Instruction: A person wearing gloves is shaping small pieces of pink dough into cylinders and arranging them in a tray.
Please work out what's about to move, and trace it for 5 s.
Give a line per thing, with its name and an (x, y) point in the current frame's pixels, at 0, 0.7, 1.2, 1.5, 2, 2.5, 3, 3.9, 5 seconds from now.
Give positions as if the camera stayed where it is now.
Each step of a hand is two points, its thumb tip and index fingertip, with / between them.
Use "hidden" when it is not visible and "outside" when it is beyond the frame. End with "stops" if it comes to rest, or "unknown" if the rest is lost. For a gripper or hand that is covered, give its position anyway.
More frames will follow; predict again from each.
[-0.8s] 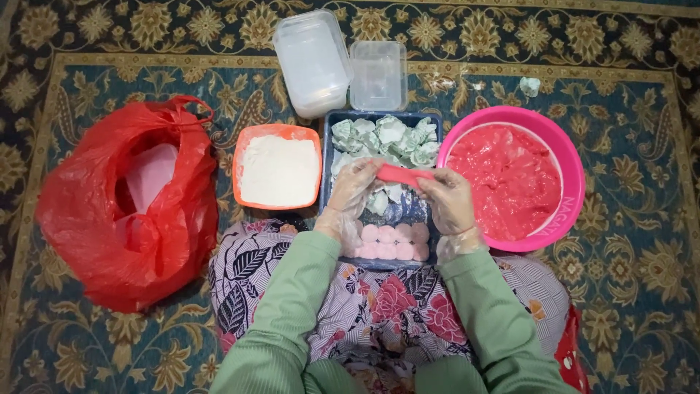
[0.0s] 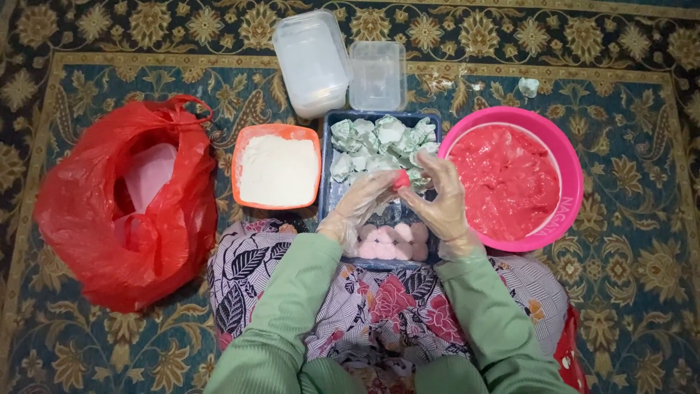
small piece of bright pink dough: (401, 181) (397, 182) (415, 169) (410, 186) (403, 183) (402, 167) (400, 178) (394, 176) (403, 183)
left hand: (397, 171)/(403, 176) (385, 161)/(383, 165) (386, 166)/(395, 168) (400, 174)/(410, 179) (403, 172)/(401, 181) (368, 156)/(373, 155) (395, 175)/(403, 174) (379, 164)/(380, 164) (404, 174)/(406, 181)
right hand: (394, 190)/(414, 154) (400, 193)/(410, 181) (444, 161)/(449, 149) (400, 188)/(411, 166) (397, 193)/(405, 177) (431, 169)/(439, 169) (403, 184)/(399, 170) (401, 192)/(409, 178) (387, 200)/(403, 165)

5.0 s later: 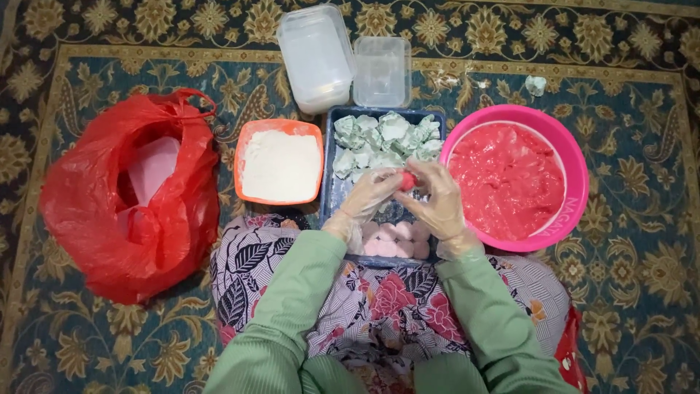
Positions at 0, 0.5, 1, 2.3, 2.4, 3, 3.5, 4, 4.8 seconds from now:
small piece of bright pink dough: (406, 181) (408, 176) (418, 163) (396, 182) (399, 184) (402, 176) (403, 181) (418, 177) (398, 185)
left hand: (407, 171)/(409, 178) (396, 164)/(396, 168) (389, 168)/(399, 164) (395, 178)/(397, 171) (397, 180)/(402, 177) (407, 173)/(404, 178) (408, 185)/(411, 183) (406, 185)/(419, 181) (407, 178)/(396, 170)
right hand: (390, 197)/(406, 163) (409, 180)/(421, 170) (446, 159)/(451, 146) (394, 199)/(399, 171) (390, 197)/(397, 169) (414, 172)/(419, 155) (409, 182)/(405, 176) (405, 182)/(414, 164) (398, 185)/(402, 175)

